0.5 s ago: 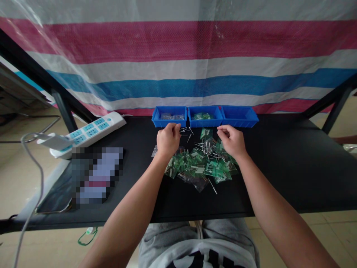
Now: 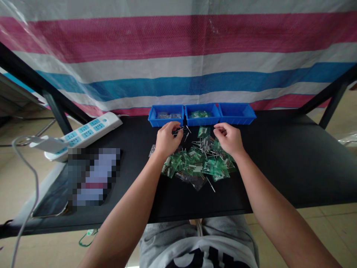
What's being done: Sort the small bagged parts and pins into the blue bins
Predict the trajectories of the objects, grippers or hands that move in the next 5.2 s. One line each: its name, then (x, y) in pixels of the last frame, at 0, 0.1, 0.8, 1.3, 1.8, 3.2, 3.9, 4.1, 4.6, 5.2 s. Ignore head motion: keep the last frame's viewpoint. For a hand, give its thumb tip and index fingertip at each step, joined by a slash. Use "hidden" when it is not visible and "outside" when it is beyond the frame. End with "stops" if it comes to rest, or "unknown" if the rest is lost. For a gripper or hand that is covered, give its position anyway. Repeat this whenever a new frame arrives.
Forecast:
green bag of small parts: (204, 132) (204, 132) (204, 132) (204, 132) (203, 132) (198, 134) (210, 122) (209, 111) (203, 114) (203, 114)
left hand: (181, 130)/(181, 125) (187, 135)/(188, 130) (192, 143)/(193, 138) (190, 141)/(193, 139) (187, 138)/(190, 136) (190, 135)/(192, 134) (186, 132)/(185, 123) (188, 135)/(189, 128) (180, 131)/(183, 127) (177, 136)/(181, 135)
right hand: (215, 129)/(213, 128) (215, 130)/(213, 128) (204, 142)/(202, 140) (206, 138)/(203, 137) (202, 134)/(207, 129) (203, 139)/(203, 120) (215, 120)/(218, 120) (214, 110)/(217, 110) (219, 122)/(219, 124) (206, 137)/(204, 139)

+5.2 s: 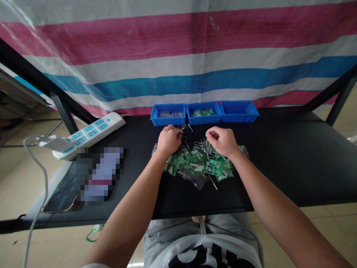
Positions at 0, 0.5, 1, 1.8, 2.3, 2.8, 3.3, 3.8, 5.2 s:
thin metal pin: hidden (201, 134) (200, 132) (201, 133) (200, 134) (232, 110) (236, 111) (240, 113) (240, 113)
left hand: (179, 135)/(183, 134) (195, 135)/(197, 134) (196, 133)/(196, 132) (196, 134)/(197, 133) (196, 135)/(196, 133) (184, 130)/(187, 127) (174, 130)/(181, 126) (184, 134)/(185, 127) (191, 140)/(193, 134)
right hand: (208, 135)/(206, 137) (205, 131)/(204, 139) (205, 131)/(206, 137) (205, 132)/(206, 137) (204, 135)/(206, 136) (237, 111)/(236, 113) (238, 109)/(236, 111) (200, 136)/(196, 134) (205, 137)/(202, 130)

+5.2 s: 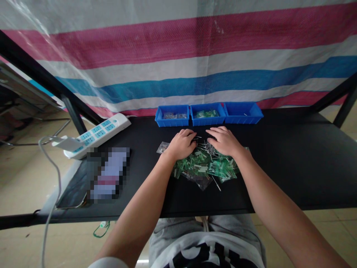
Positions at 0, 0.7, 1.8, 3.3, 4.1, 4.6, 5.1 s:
thin metal pin: hidden (215, 135) (203, 135) (237, 110) hidden hidden hidden
left hand: (195, 141)/(197, 135) (193, 139)/(199, 134) (201, 134)/(201, 142) (192, 129)/(191, 135) (185, 137)/(190, 135) (191, 144)/(192, 146) (193, 141)/(195, 144)
right hand: (209, 139)/(206, 131) (218, 136)/(214, 130) (203, 133)/(205, 134) (243, 112)/(242, 112) (209, 132)/(208, 135) (207, 135)/(207, 139) (200, 139)/(205, 146)

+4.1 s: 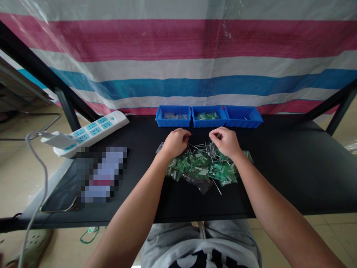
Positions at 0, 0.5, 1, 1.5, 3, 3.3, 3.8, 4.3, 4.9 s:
thin metal pin: hidden hidden (199, 144) (202, 139) (211, 127) (241, 111) hidden hidden hidden
left hand: (186, 139)/(191, 137) (191, 146)/(192, 148) (194, 143)/(196, 146) (198, 141)/(198, 138) (199, 141)/(197, 131) (198, 143)/(198, 138) (197, 144)/(200, 137) (195, 147)/(203, 140) (199, 149)/(199, 149)
right hand: (211, 135)/(209, 138) (209, 138)/(208, 141) (202, 142)/(206, 148) (206, 139)/(207, 144) (216, 129)/(216, 128) (245, 114)/(245, 116) (222, 123)/(221, 123) (210, 135)/(209, 137) (207, 137)/(206, 139)

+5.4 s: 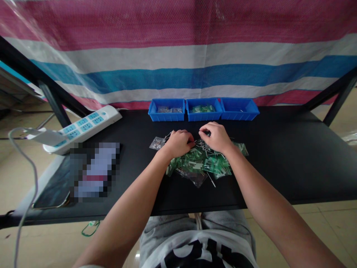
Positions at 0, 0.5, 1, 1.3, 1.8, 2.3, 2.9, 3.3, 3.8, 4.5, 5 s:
thin metal pin: hidden (196, 131) (198, 131) (197, 129) (199, 131) (204, 120) hidden hidden hidden hidden hidden
left hand: (193, 144)/(192, 143) (195, 133)/(195, 134) (199, 135)/(198, 127) (196, 131)/(195, 138) (197, 131)/(197, 135) (194, 130)/(192, 131) (188, 130)/(189, 129) (194, 140)/(193, 134) (192, 144)/(197, 144) (193, 143)/(193, 144) (196, 140)/(195, 136)
right hand: (200, 132)/(200, 134) (198, 134)/(196, 134) (199, 130)/(199, 136) (198, 130)/(198, 130) (199, 128)/(201, 134) (209, 121)/(208, 121) (234, 111)/(235, 106) (211, 121)/(211, 118) (198, 141)/(194, 139) (198, 141)/(194, 140) (198, 137)/(198, 141)

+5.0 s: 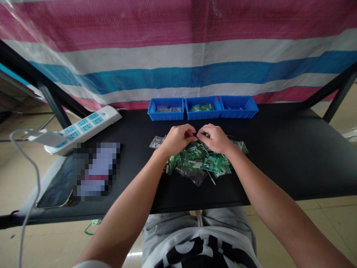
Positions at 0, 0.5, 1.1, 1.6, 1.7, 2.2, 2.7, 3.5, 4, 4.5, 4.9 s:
thin metal pin: (196, 135) (198, 132) (199, 128) (199, 128) (199, 128) (201, 128) (232, 102) hidden hidden hidden hidden
left hand: (196, 139)/(195, 135) (199, 137)/(198, 129) (196, 130)/(195, 132) (196, 128)/(194, 136) (196, 130)/(194, 135) (196, 132)/(194, 133) (196, 141)/(198, 138) (193, 141)/(195, 144) (194, 138)/(196, 140) (185, 133)/(193, 132) (184, 135)/(188, 132)
right hand: (197, 135)/(198, 140) (196, 133)/(199, 138) (202, 125)/(202, 130) (201, 127)/(202, 129) (200, 129)/(201, 128) (206, 123)/(206, 128) (238, 100)/(237, 104) (211, 118)/(210, 122) (199, 130)/(199, 134) (201, 134)/(196, 135) (201, 133)/(198, 136)

